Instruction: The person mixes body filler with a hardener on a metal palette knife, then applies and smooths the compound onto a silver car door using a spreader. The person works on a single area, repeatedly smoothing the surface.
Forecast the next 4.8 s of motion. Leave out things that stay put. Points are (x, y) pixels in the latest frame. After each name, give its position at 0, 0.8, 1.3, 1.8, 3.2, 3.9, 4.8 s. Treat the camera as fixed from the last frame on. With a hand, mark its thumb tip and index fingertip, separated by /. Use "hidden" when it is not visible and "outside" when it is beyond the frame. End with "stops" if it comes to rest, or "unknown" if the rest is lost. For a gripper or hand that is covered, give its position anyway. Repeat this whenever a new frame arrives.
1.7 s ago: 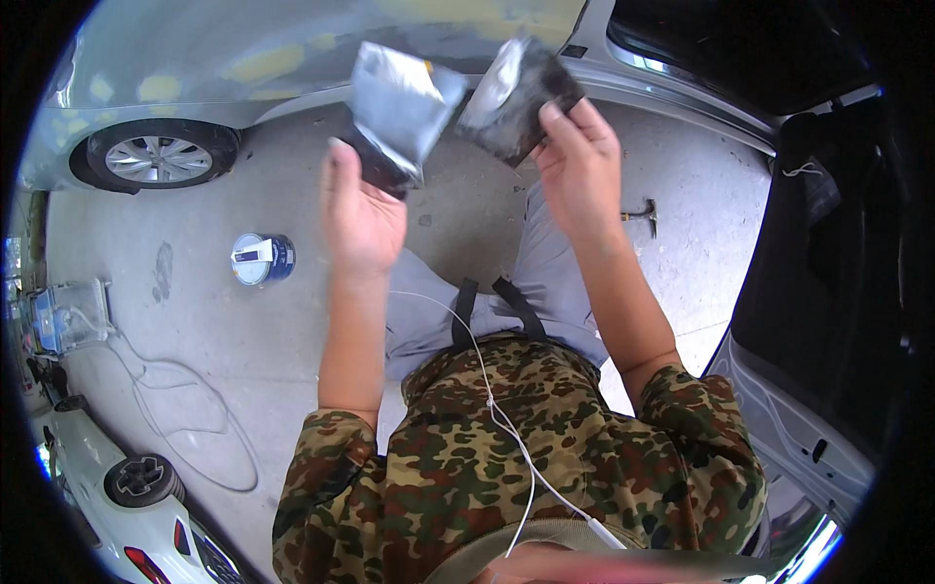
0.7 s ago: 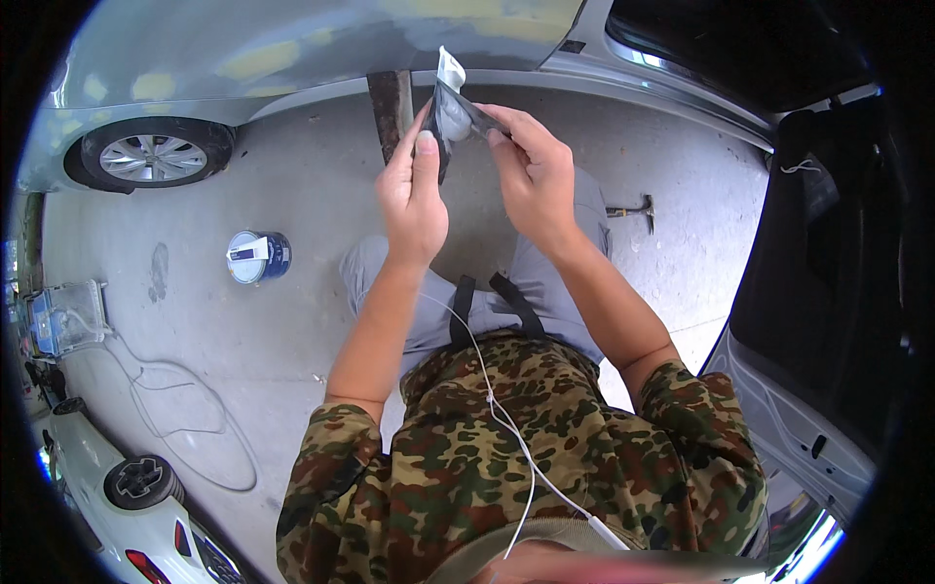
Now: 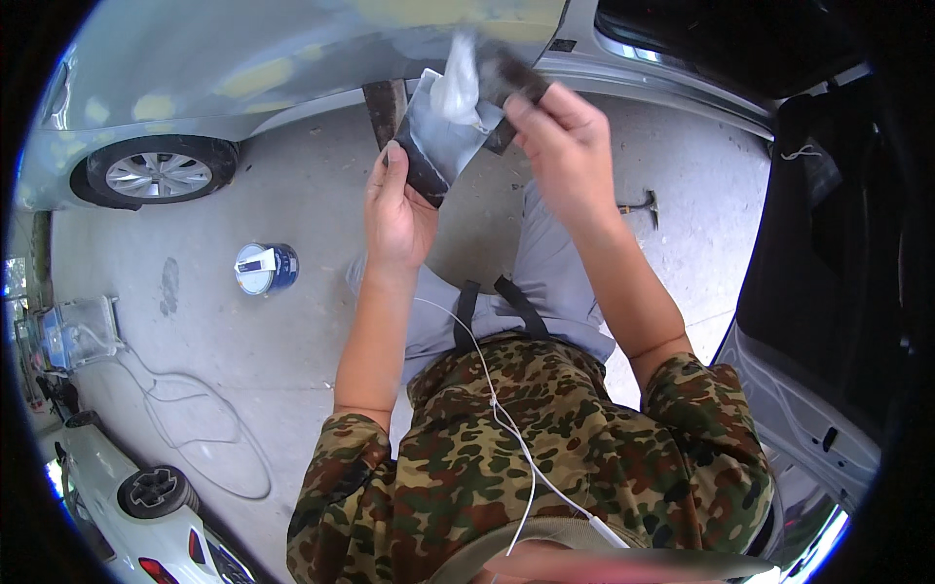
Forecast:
narrow metal palette knife with black grip: (440, 139) (435, 101) (443, 140) (418, 128) (425, 157) (428, 115) (428, 148)
wide rectangular metal spreader: (497, 85) (464, 126) (538, 62) (513, 128) (507, 105) (461, 138) (492, 100)
left hand: (391, 152)/(416, 132) (413, 142)/(417, 111) (379, 153)/(406, 128) (371, 154)/(393, 131) (384, 179)/(409, 159) (415, 155)/(415, 121) (387, 167)/(408, 146)
right hand: (519, 108)/(505, 93) (494, 151)/(474, 125) (566, 77)/(559, 59) (538, 136)/(536, 136) (525, 148)/(507, 123) (489, 167)/(469, 137) (520, 129)/(499, 105)

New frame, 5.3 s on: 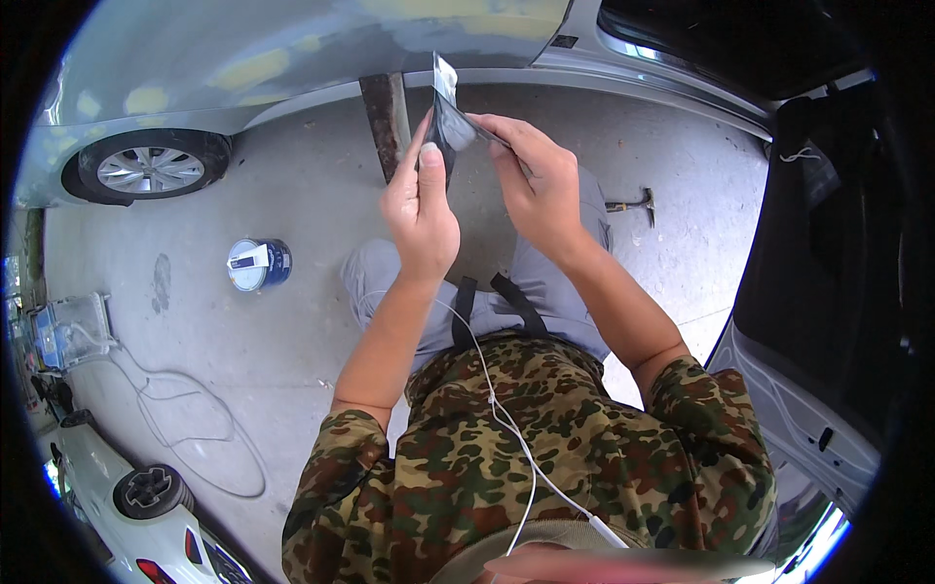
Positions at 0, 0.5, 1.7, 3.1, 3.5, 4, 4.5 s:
narrow metal palette knife with black grip: (441, 114) (444, 149) (377, 74) (388, 74) (438, 154) (432, 142) (419, 100)
wide rectangular metal spreader: (472, 124) (523, 71) (490, 119) (445, 152) (480, 97) (455, 142) (445, 134)
left hand: (426, 148)/(428, 115) (383, 161)/(408, 137) (317, 121)/(343, 90) (330, 125)/(343, 86) (383, 169)/(410, 144) (393, 165)/(414, 141) (395, 146)/(397, 111)
right hand: (499, 145)/(479, 119) (547, 93)/(538, 64) (518, 131)/(508, 103) (489, 156)/(468, 132) (503, 118)/(488, 100) (483, 162)/(457, 140) (480, 156)/(459, 130)

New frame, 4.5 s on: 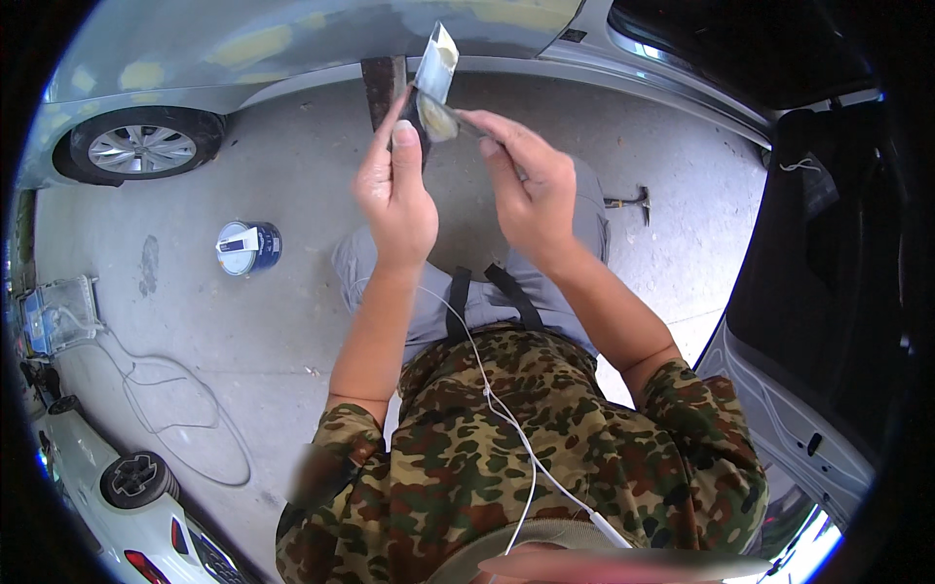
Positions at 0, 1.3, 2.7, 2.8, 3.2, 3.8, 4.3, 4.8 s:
narrow metal palette knife with black grip: (430, 82) (434, 85) (427, 115) (432, 91) (374, 75) (412, 124) (431, 110) (346, 74)
wide rectangular metal spreader: (454, 118) (462, 116) (470, 114) (467, 111) (540, 82) (508, 105) (468, 101) (520, 82)
left hand: (402, 128)/(405, 92) (405, 120)/(415, 89) (398, 141)/(407, 112) (407, 130)/(411, 96) (297, 117)/(334, 76) (364, 145)/(388, 126) (402, 137)/(418, 106) (274, 132)/(304, 84)
right hand: (489, 143)/(470, 115) (494, 138)/(474, 110) (494, 131)/(475, 102) (493, 136)/(475, 106) (567, 99)/(564, 70) (540, 127)/(520, 100) (496, 125)/(473, 93) (555, 90)/(545, 69)

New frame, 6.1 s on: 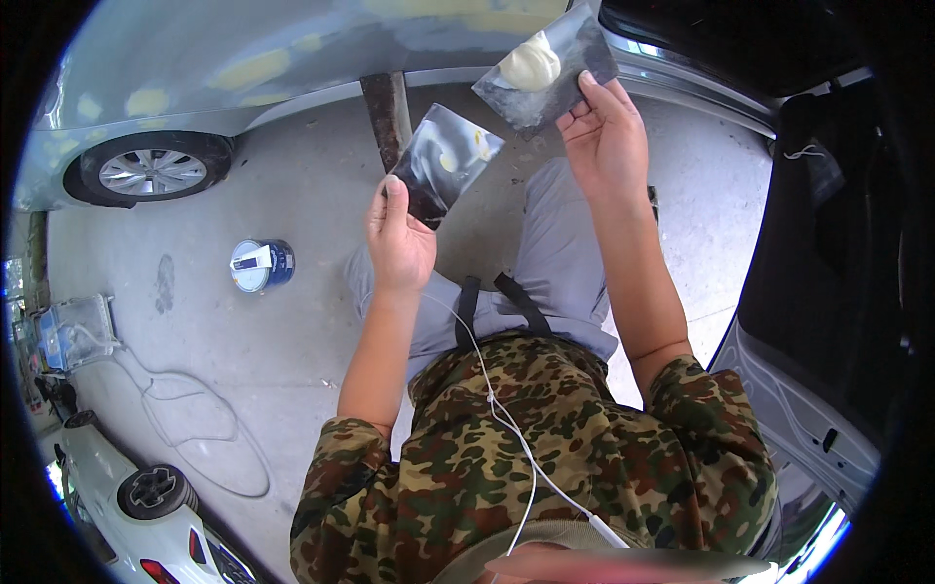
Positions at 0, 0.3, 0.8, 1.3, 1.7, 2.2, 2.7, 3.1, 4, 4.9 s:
narrow metal palette knife with black grip: (443, 164) (440, 151) (429, 142) (362, 77) (439, 157) (432, 151) (401, 76) (444, 152) (439, 93) (437, 154)
wide rectangular metal spreader: (546, 72) (500, 106) (475, 109) (477, 134) (483, 110) (473, 137) (457, 157) (504, 90) (469, 132) (514, 93)
left hand: (389, 180)/(415, 162) (394, 160)/(419, 143) (396, 165)/(414, 143) (298, 142)/(322, 101) (392, 171)/(418, 148) (397, 174)/(419, 156) (339, 128)/(357, 92) (384, 167)/(414, 142) (423, 137)/(417, 101) (393, 169)/(419, 150)
right hand: (581, 75)/(585, 79) (518, 136)/(507, 127) (503, 146)/(484, 118) (506, 147)/(494, 122) (507, 127)/(492, 107) (506, 152)/(484, 129) (496, 162)/(480, 138) (525, 118)/(513, 101) (495, 163)/(482, 135) (541, 126)/(523, 98)

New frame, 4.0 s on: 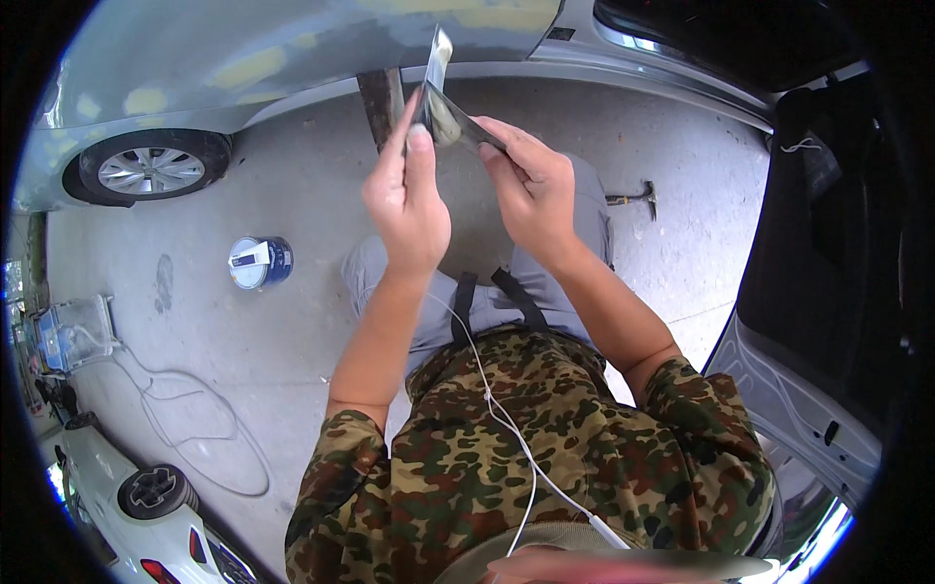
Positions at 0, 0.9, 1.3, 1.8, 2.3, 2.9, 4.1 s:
narrow metal palette knife with black grip: (432, 85) (432, 146) (437, 123) (410, 88) (424, 132) (439, 60) (449, 95)
wide rectangular metal spreader: (463, 123) (508, 84) (472, 112) (551, 70) (518, 84) (465, 121) (470, 107)
left hand: (417, 127)/(411, 92) (388, 161)/(414, 143) (414, 148)/(425, 122) (332, 124)/(361, 92) (376, 152)/(401, 131) (405, 100)/(411, 66) (424, 120)/(431, 96)
right hand: (489, 153)/(476, 125) (535, 117)/(516, 89) (501, 134)/(483, 106) (572, 86)/(566, 71) (529, 125)/(514, 96) (493, 146)/(483, 119) (502, 138)/(481, 110)

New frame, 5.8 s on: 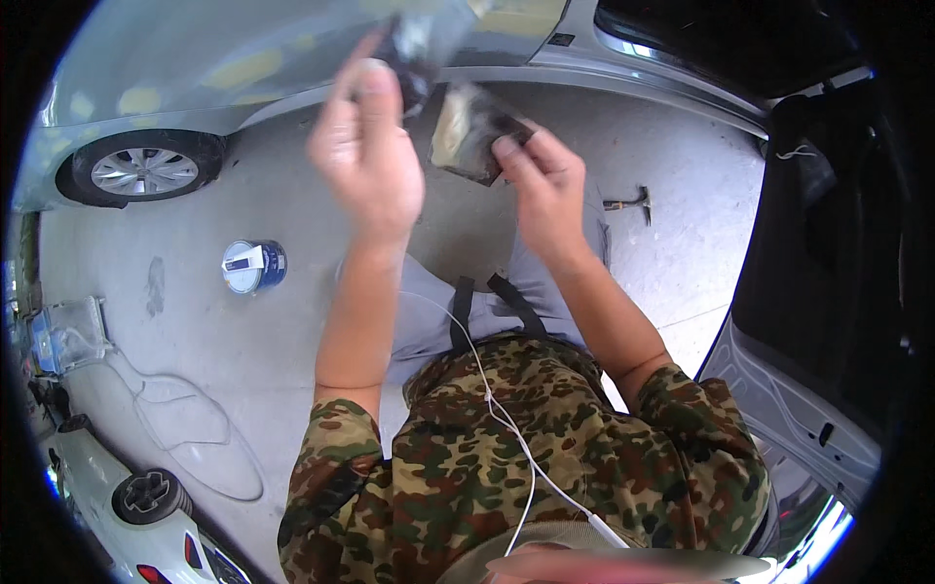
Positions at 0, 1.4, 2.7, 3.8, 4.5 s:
narrow metal palette knife with black grip: (419, 51) (436, 173) (441, 66) (439, 135) (446, 157)
wide rectangular metal spreader: (478, 134) (533, 79) (463, 157) (497, 141) (511, 96)
left hand: (366, 88)/(380, 52) (397, 199)/(412, 181) (385, 110)/(391, 76) (404, 171)/(421, 149) (398, 167)/(424, 150)
right hand: (510, 138)/(500, 118) (577, 75)/(573, 81) (495, 160)/(484, 136) (529, 133)/(517, 129) (524, 125)/(511, 110)

